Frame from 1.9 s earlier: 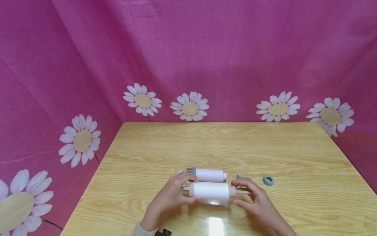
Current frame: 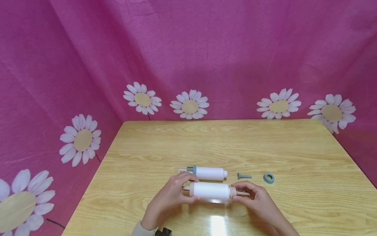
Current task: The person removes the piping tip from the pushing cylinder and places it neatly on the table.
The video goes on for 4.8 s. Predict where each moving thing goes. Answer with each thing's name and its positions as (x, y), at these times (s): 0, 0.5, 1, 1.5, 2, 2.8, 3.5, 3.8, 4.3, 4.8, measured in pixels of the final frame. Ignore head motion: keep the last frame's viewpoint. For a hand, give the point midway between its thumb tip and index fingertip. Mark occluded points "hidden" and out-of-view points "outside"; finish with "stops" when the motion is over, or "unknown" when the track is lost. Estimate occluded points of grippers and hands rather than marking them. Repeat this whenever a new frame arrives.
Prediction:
left hand: (200, 187) (200, 187) (200, 187) (199, 187) (199, 189) (200, 194) (200, 195) (201, 195) (201, 191) (201, 186)

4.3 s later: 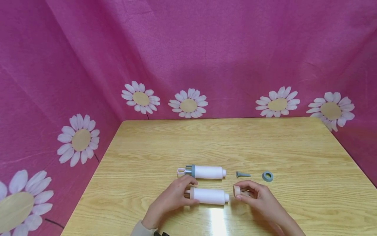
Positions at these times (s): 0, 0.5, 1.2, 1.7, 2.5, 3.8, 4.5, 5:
pink screw ring: (237, 191) (238, 189) (232, 186) (226, 186) stops
pink piping tip: (245, 194) (246, 192) (240, 189) (233, 189) (233, 189) (219, 189) stops
left hand: (200, 190) (200, 185) (209, 184) (220, 184) (224, 185) (222, 187) stops
right hand: (236, 187) (236, 186) (232, 183) (227, 185) (227, 187) (230, 186) (226, 183) (225, 184)

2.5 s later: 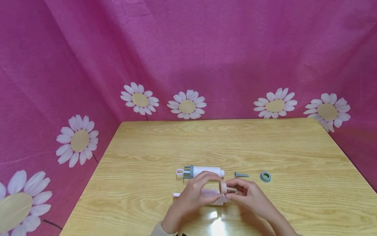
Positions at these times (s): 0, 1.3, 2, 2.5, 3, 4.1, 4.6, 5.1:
pink screw ring: (223, 187) (222, 189) (222, 189) (224, 189) (227, 189) (249, 190) (258, 190) (267, 190)
pink piping tip: (231, 189) (218, 189) (216, 189) (217, 189) (217, 189) (228, 190) (234, 191) (240, 192)
left hand: (222, 185) (220, 187) (219, 187) (218, 187) (218, 188) (227, 189) (233, 190) (238, 191)
right hand: (225, 187) (228, 186) (224, 183) (223, 184) (226, 185) (248, 185) (256, 186) (265, 186)

